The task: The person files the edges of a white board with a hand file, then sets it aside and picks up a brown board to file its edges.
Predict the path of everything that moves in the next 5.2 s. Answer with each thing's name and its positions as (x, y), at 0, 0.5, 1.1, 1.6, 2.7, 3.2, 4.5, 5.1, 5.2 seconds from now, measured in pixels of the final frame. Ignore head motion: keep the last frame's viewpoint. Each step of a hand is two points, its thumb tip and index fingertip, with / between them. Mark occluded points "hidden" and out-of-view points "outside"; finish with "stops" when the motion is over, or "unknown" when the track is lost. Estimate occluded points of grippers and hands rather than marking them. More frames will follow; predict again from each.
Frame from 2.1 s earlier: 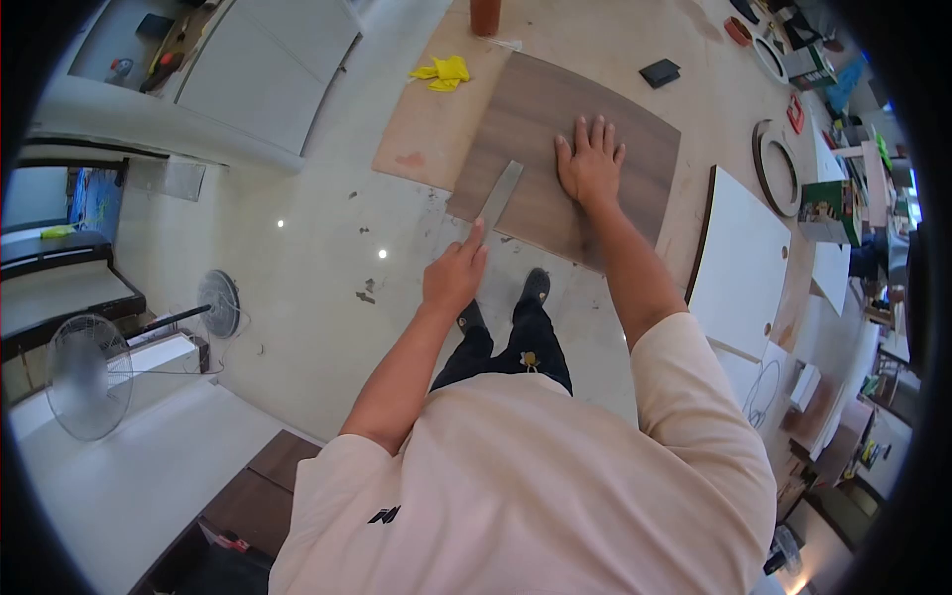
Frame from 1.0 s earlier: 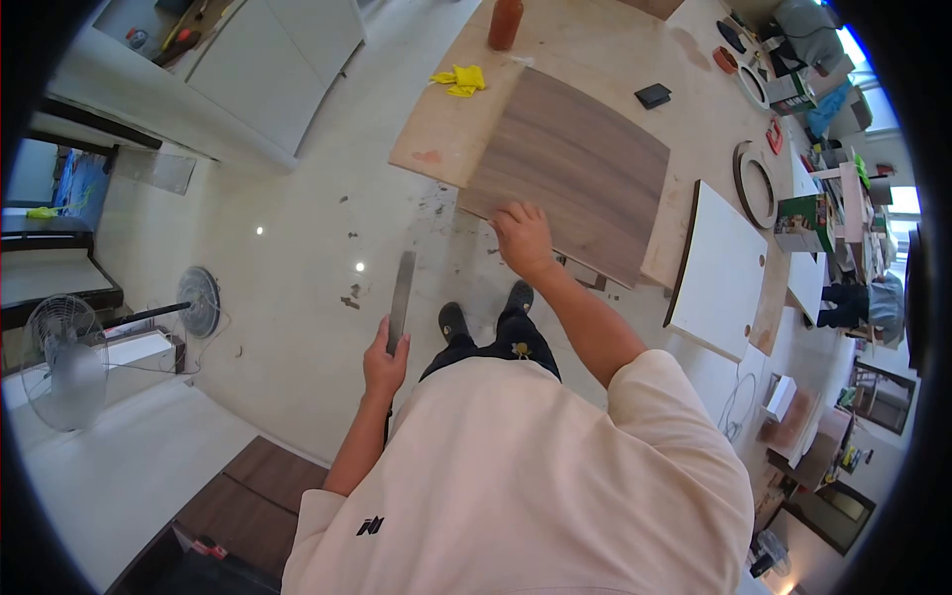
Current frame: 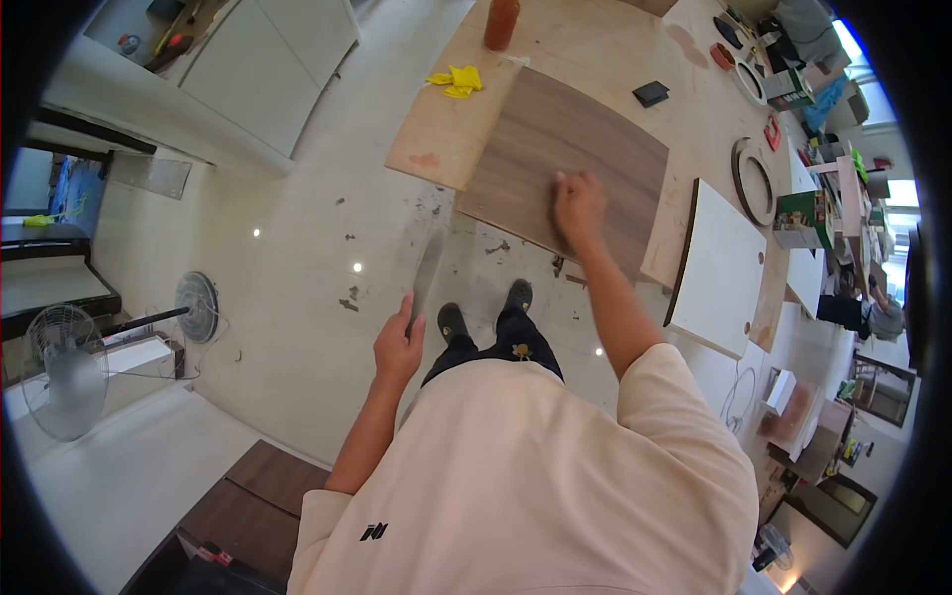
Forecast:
metal hand file: (421, 286) (489, 211) (540, 222) (547, 223) (482, 245) (509, 217) (403, 280) (399, 319) (398, 320)
left hand: (422, 319)/(409, 293) (476, 250)/(472, 222) (527, 256)/(531, 229) (530, 260)/(535, 230) (477, 280)/(475, 252) (503, 252)/(502, 222) (407, 305)/(388, 282) (405, 340)/(382, 321) (406, 343)/(384, 325)
right hand: (560, 180)/(561, 178) (586, 178)/(605, 161) (595, 182)/(602, 162) (602, 179)/(611, 160) (602, 181)/(610, 161) (602, 179)/(609, 159) (584, 182)/(605, 159) (495, 223)/(492, 218) (512, 233)/(510, 228)

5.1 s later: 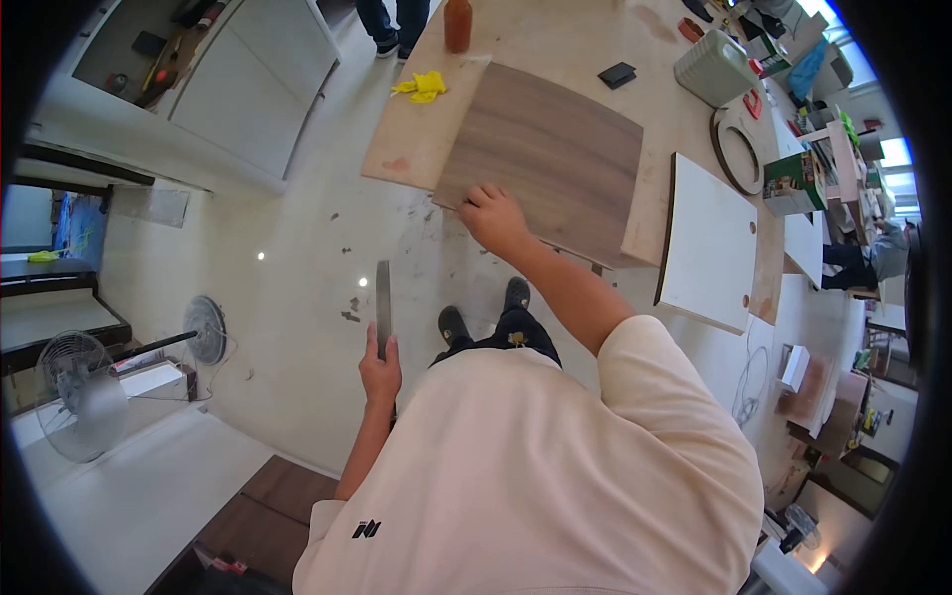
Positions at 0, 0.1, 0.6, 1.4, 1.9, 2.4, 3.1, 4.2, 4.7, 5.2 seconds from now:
metal hand file: (384, 318) (384, 319) (445, 277) (493, 258) (489, 257) (497, 238) (495, 231) (516, 206) (556, 231) (574, 226)
left hand: (390, 338)/(369, 321) (392, 340)/(371, 325) (449, 313)/(435, 281) (495, 296)/(489, 270) (491, 293)/(488, 265) (499, 272)/(497, 246) (489, 279)/(485, 252) (506, 246)/(506, 222) (543, 272)/(545, 245) (561, 264)/(566, 237)
right hand: (464, 216)/(462, 212) (483, 224)/(480, 219) (612, 226)/(617, 202) (604, 154)/(632, 149) (602, 153)/(628, 148) (603, 154)/(628, 148) (603, 154)/(628, 147) (604, 153)/(628, 147) stops

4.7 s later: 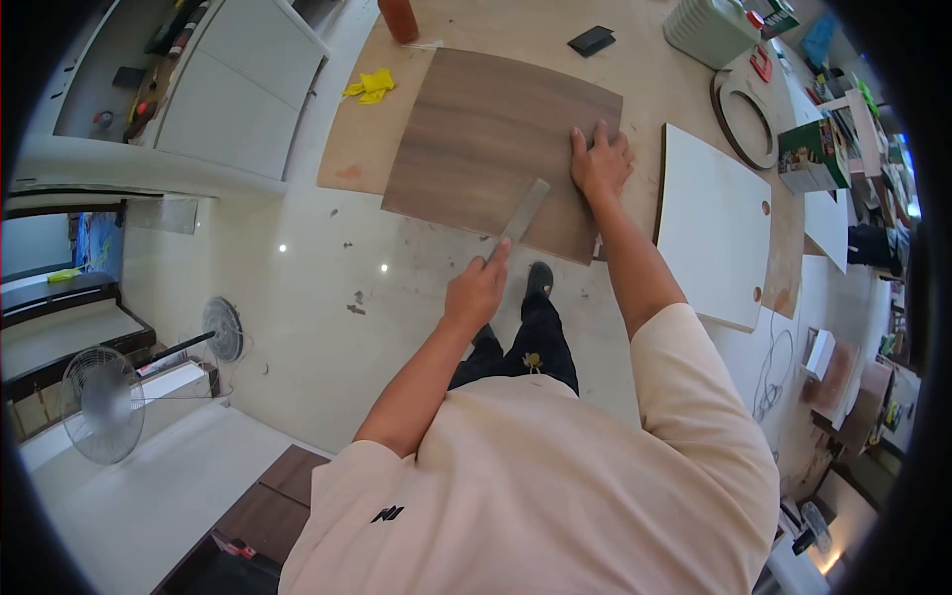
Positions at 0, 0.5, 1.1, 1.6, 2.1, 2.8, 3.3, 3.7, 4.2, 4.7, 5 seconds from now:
metal hand file: (513, 228) (536, 220) (466, 264) (478, 247) (493, 209) (460, 253) (501, 230) (485, 245) (507, 208) (495, 211) (507, 213)
left hand: (501, 275)/(501, 244) (522, 263)/(527, 233) (469, 297)/(467, 270) (479, 286)/(477, 258) (490, 252)/(487, 222) (466, 291)/(461, 261) (496, 266)/(494, 237) (484, 283)/(483, 253) (498, 253)/(499, 220) (487, 254)/(487, 223) (497, 257)/(500, 227)

